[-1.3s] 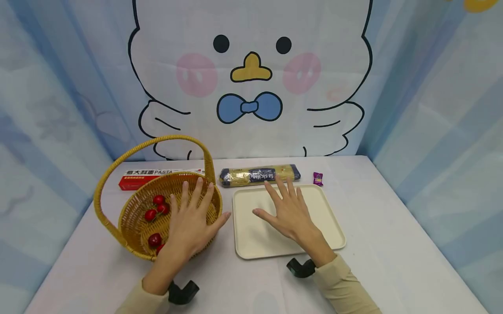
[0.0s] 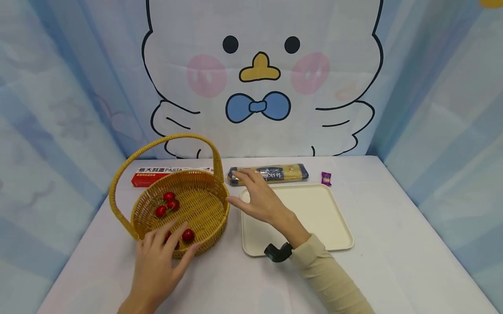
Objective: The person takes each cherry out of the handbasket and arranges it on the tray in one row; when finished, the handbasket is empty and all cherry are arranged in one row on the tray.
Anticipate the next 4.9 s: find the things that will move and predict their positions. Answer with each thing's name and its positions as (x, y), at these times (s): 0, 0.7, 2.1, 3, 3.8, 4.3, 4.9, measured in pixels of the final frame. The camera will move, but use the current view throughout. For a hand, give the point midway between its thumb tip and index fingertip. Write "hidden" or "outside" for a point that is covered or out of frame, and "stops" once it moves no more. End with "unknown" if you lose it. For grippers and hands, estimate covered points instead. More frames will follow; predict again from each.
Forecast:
red cherry: (189, 235) (189, 235) (186, 234) (194, 212) (229, 190) (248, 189) (248, 197)
left hand: (195, 235) (181, 252) stops
right hand: (233, 185) (202, 198) (189, 237) (194, 214) (228, 191) (246, 190) (248, 197)

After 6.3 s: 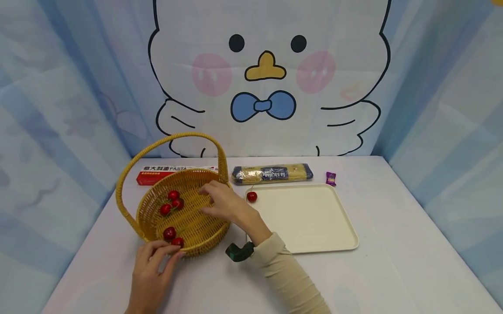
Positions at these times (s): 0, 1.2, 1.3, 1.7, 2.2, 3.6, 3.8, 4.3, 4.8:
red cherry: (178, 242) (176, 238) (176, 238) (177, 235) (193, 221) (259, 191) (262, 192) (266, 194) (266, 194)
right hand: (202, 201) (174, 247) (175, 247) (176, 243) (193, 224) (259, 192) (262, 192) stops

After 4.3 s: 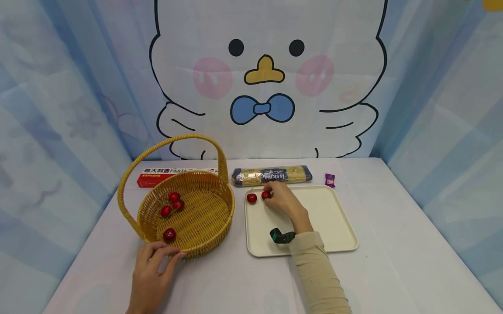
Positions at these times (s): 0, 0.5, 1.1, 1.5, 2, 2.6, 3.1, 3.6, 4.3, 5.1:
red cherry: (169, 235) (169, 235) (169, 235) (169, 235) (169, 235) (169, 235) (171, 236) (175, 231) (202, 210) (243, 192)
right hand: (266, 195) (265, 193) (252, 182) (228, 185) (195, 203) (175, 223) (172, 243) (174, 236) (200, 212) (242, 194)

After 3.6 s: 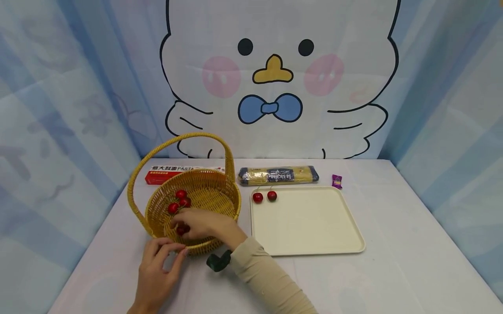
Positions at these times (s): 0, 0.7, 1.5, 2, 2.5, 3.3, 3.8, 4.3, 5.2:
red cherry: (182, 229) (209, 208) (250, 192) (274, 187) (286, 191) (285, 195) stops
right hand: (180, 233) (206, 211) (248, 193) (271, 187) (284, 191) (285, 192) (281, 183) (254, 177) (202, 183)

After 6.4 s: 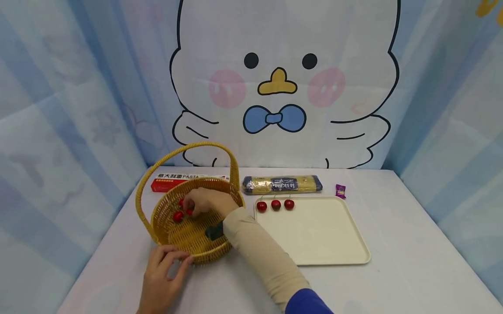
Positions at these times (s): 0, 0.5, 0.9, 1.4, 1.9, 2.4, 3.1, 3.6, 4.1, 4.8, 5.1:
red cherry: (191, 211) (199, 197) (217, 191) (239, 195) (272, 193) (292, 196) (304, 202) stops
right hand: (191, 213) (199, 199) (216, 193) (239, 196) (271, 195) (291, 196) (303, 200) (303, 200) (296, 188) (256, 180) (236, 181)

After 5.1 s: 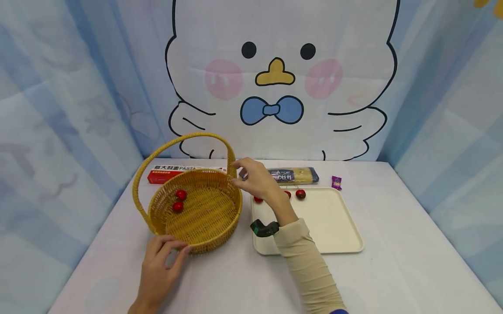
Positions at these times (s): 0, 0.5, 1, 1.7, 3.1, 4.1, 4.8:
red cherry: (178, 206) (178, 206) (178, 206) (175, 209) (220, 189) (283, 185) (309, 189)
right hand: (233, 174) (203, 179) (180, 190) (175, 211) (218, 192) (282, 185) (307, 187)

